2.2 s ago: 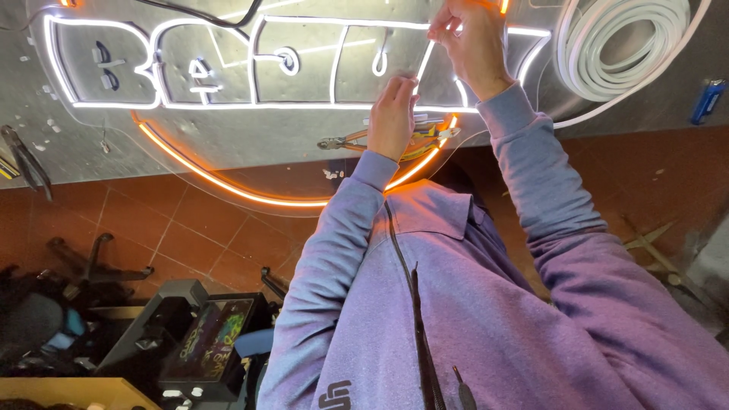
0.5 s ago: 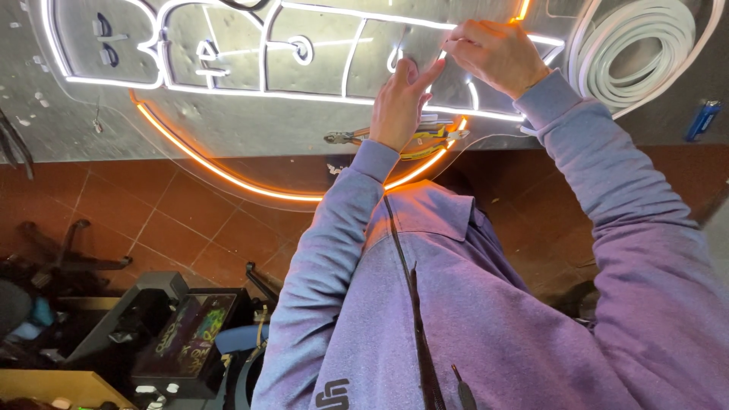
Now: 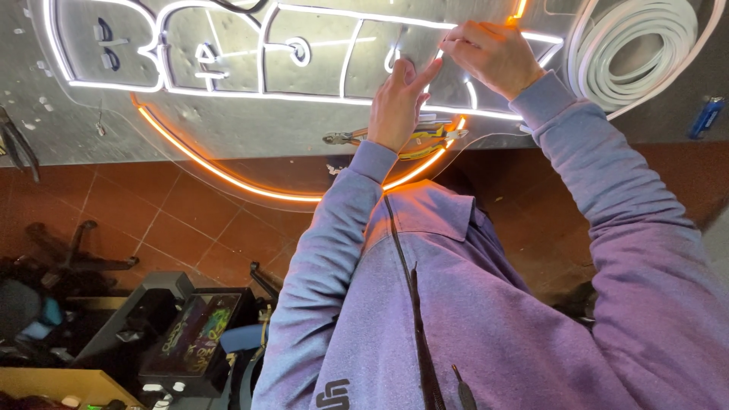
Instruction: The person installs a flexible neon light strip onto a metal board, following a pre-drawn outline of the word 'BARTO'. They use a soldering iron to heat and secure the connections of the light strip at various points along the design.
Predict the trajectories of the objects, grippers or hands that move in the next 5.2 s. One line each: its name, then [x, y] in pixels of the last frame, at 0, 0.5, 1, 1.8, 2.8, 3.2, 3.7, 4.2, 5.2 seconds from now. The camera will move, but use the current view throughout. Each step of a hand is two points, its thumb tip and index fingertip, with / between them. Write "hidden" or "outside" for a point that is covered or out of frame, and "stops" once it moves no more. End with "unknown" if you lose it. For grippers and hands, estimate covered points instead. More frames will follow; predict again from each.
left hand: [419, 94]/[438, 62] [418, 92]/[437, 60] [418, 92]/[437, 61] [423, 96]/[441, 62] [423, 97]/[442, 65] [423, 98]/[441, 68] [425, 99]/[443, 74] [429, 103]/[438, 91] [426, 115]/[432, 96]

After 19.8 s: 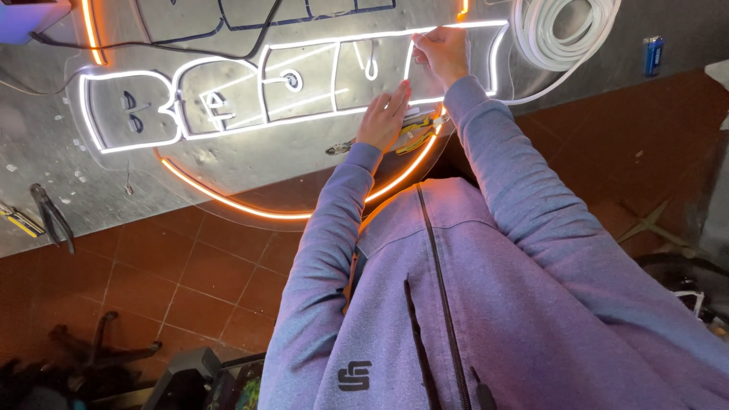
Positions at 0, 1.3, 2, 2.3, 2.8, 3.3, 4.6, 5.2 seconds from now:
left hand: [403, 106]/[404, 89] [407, 99]/[411, 92] [408, 102]/[404, 79] [406, 100]/[405, 82] [406, 96]/[405, 78] [405, 94]/[408, 83] [405, 90]/[407, 78] [410, 84]/[408, 78]

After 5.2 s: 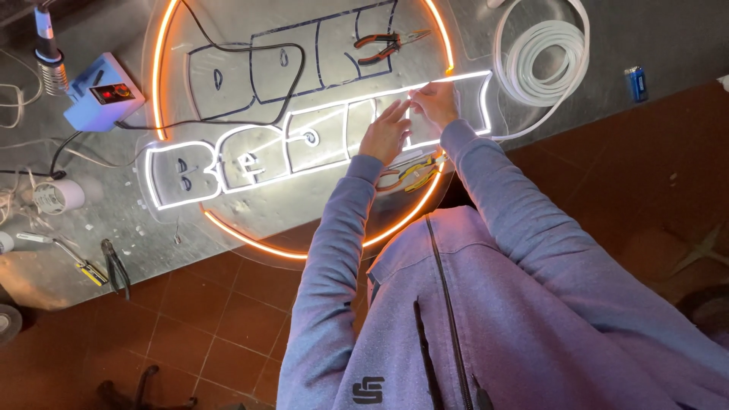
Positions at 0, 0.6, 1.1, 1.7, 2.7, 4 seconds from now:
red and black needle-nose pliers: [388, 44] [388, 44] [388, 44] [382, 41] [489, 82] [506, 99]
right hand: [413, 94]/[414, 95] [413, 95]/[415, 97] [426, 81]/[427, 84] [413, 46]/[409, 36] [492, 56]/[484, 55] [410, 104]/[415, 102]

